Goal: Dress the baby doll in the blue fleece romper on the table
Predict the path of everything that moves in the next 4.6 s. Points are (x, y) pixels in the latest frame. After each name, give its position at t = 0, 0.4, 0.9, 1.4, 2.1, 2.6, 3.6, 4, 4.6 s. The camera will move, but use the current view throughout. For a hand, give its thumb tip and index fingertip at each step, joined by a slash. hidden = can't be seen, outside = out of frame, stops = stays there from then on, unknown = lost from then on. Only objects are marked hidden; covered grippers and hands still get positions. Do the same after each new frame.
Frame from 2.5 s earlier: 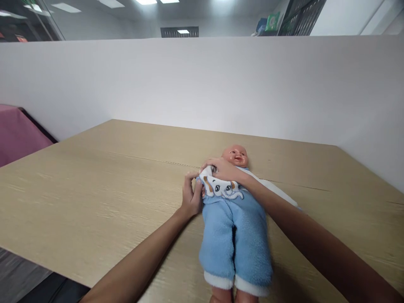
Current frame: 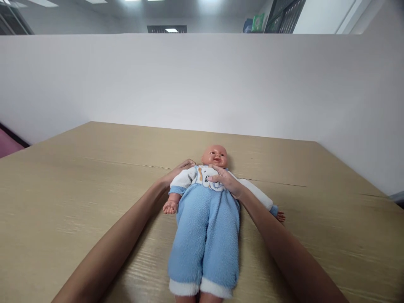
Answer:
baby doll: (209, 202) (210, 201) (209, 201) (211, 202) (210, 209) (211, 210) (209, 206) stops
left hand: (195, 165)/(194, 167) (199, 165)/(200, 166) (198, 167)/(197, 168) (197, 172)/(195, 172) (233, 178)/(233, 177) (233, 183)/(233, 178) (225, 167)/(225, 166) (224, 169)/(224, 167) (217, 167)/(213, 166)
right hand: (206, 178)/(208, 174) (208, 178)/(208, 171) (208, 173)/(215, 174) (236, 188)/(240, 177) (266, 201)/(272, 187) (238, 189)/(232, 187) unknown

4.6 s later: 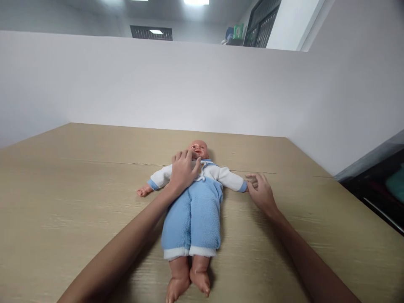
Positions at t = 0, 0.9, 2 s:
left hand: (200, 159)/(197, 159) (173, 178)/(173, 183) (223, 187)/(225, 170)
right hand: (249, 183)/(247, 176) (220, 179)/(217, 184) (233, 183)/(238, 176)

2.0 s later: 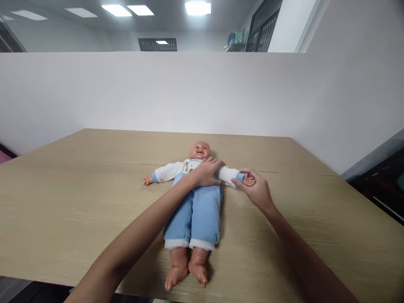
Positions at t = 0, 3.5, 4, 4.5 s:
baby doll: (197, 192) hidden hidden (186, 184)
blue fleece romper: (196, 206) (159, 188) (171, 190) (184, 193)
right hand: (233, 180)/(239, 174) (190, 179)/(190, 178) (221, 192)/(223, 190) (221, 192)/(222, 191)

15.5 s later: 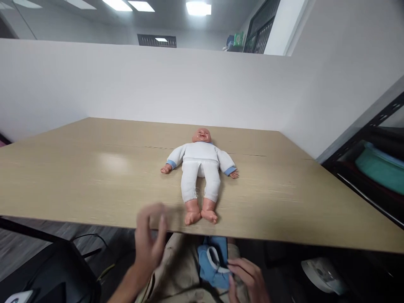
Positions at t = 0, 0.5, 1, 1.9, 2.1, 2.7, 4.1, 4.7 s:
blue fleece romper: (213, 261) (215, 257) outside outside outside (209, 188) (200, 161) (208, 157)
left hand: (166, 217)/(168, 207) (201, 284)/(208, 264) outside (188, 287)/(194, 253) (180, 256)/(186, 239) (203, 170)/(206, 156) (193, 137)/(192, 137) (194, 141)/(193, 143)
right hand: (234, 273)/(231, 263) (226, 279)/(213, 259) unknown

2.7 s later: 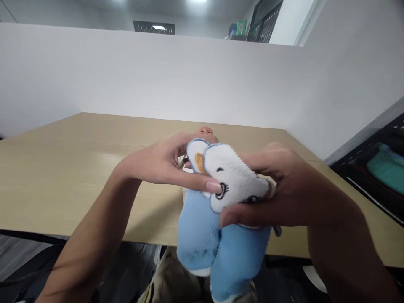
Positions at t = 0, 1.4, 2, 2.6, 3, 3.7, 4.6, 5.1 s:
blue fleece romper: (222, 219) (206, 169) (214, 165) (217, 151) (217, 172) (205, 211) (201, 214) (199, 197)
left hand: (214, 193)/(216, 171) (197, 142)/(195, 141) (199, 146)/(196, 147) (194, 152)/(191, 156) (207, 181)/(214, 167) (196, 209)/(194, 198) (188, 211)/(188, 209) (182, 195)/(181, 187)
right hand: (219, 224)/(227, 198) (221, 176)/(208, 164) (232, 189)/(212, 179) (239, 181)/(217, 175) (223, 187)/(210, 163) (204, 207)/(205, 205) (197, 206)/(201, 201) (202, 199)/(203, 192)

